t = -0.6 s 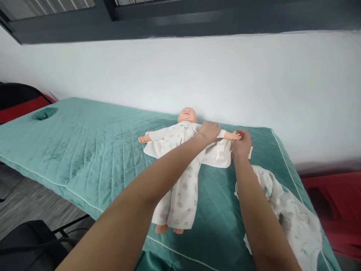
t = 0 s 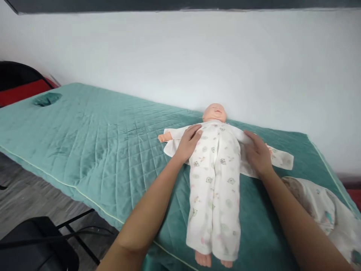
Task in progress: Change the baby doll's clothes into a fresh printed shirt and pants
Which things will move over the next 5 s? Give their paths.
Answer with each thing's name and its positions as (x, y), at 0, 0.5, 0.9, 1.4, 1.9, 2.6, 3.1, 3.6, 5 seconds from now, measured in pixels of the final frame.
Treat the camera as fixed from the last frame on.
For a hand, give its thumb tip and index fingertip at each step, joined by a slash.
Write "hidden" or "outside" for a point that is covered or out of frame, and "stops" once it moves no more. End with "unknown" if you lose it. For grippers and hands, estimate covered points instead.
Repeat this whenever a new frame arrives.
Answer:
white printed baby pants: (215, 184) (215, 184) (214, 190) (214, 191) (213, 196) (214, 196) (213, 199) (213, 198) (217, 185)
left hand: (202, 132)/(204, 127) (210, 137)/(208, 127) (210, 140)/(209, 132) (209, 141)/(206, 139) (205, 144)/(205, 147) (200, 160)/(201, 160) (199, 159)/(201, 158) (199, 158)/(201, 157) (207, 148)/(204, 138)
right hand: (247, 144)/(245, 132) (219, 135)/(222, 125) (216, 140)/(222, 132) (216, 142)/(225, 145) (222, 151)/(228, 157) (219, 154)/(224, 153) (220, 159)/(223, 163) (225, 166)/(231, 166) (236, 170)/(234, 166)

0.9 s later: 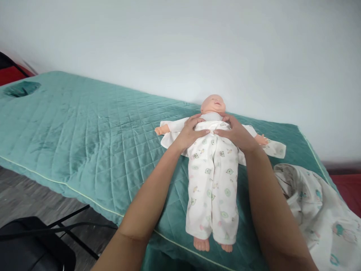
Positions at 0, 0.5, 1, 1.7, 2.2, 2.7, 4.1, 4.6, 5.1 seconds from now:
left hand: (208, 131)/(206, 123) (207, 132)/(204, 131) (203, 135)/(203, 138) (199, 151)/(199, 151) (198, 150)/(199, 149) (197, 149)/(199, 149) (205, 139)/(202, 129) (208, 145)/(207, 139) (206, 169)/(201, 175)
right hand: (214, 130)/(219, 123) (214, 132)/(223, 135) (220, 141)/(226, 147) (217, 144)/(222, 144) (219, 149)/(221, 153) (223, 156)/(228, 156) (234, 159)/(232, 155) (224, 164)/(225, 155) (224, 162)/(230, 160)

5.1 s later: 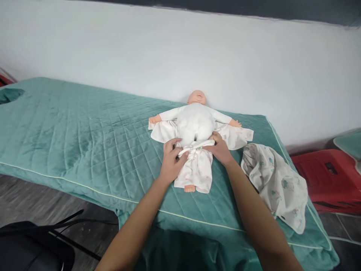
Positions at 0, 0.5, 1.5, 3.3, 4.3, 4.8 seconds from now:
white printed baby pants: (195, 164) (196, 169) (195, 175) (243, 248) hidden hidden
left hand: (186, 151)/(183, 158) (187, 156)/(184, 152) (197, 193)/(186, 163) (175, 153)/(175, 142) unknown
right hand: (201, 146)/(207, 145) (206, 160)/(211, 165) (204, 171)/(206, 168) (240, 153)/(248, 151) unknown

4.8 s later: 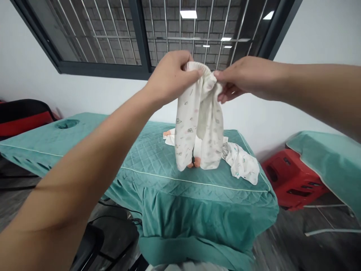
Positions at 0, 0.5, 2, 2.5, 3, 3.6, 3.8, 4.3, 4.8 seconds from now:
baby doll with white body: (197, 145) (197, 145) (191, 133) (169, 125) (148, 124) (146, 128) stops
white printed baby pants: (199, 117) (180, 129) (151, 136) (151, 136) (151, 136) (151, 136) (151, 136) (181, 140) (184, 140)
white printed baby shirt: (170, 139) (170, 139) (170, 139) (170, 139) (170, 139) (170, 139) (162, 125) (192, 131) (206, 144)
left hand: (202, 76)/(193, 80) (185, 124)/(176, 108) unknown
right hand: (210, 74)/(213, 93) (181, 102)/(183, 106) (189, 122)/(191, 125) unknown

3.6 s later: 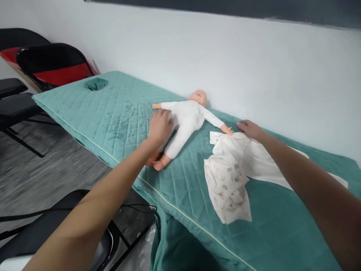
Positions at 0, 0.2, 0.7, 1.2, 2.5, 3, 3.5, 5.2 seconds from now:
white printed baby pants: (227, 187) (227, 187) outside hidden hidden hidden hidden outside
white printed baby shirt: (258, 160) (261, 159) (349, 209) outside hidden hidden outside outside
left hand: (175, 120)/(175, 115) (216, 157)/(211, 153) (289, 202)/(296, 195) (355, 246)/outside unknown
right hand: (236, 124)/(239, 123) (259, 145)/(263, 142) (335, 182)/(311, 173) outside unknown

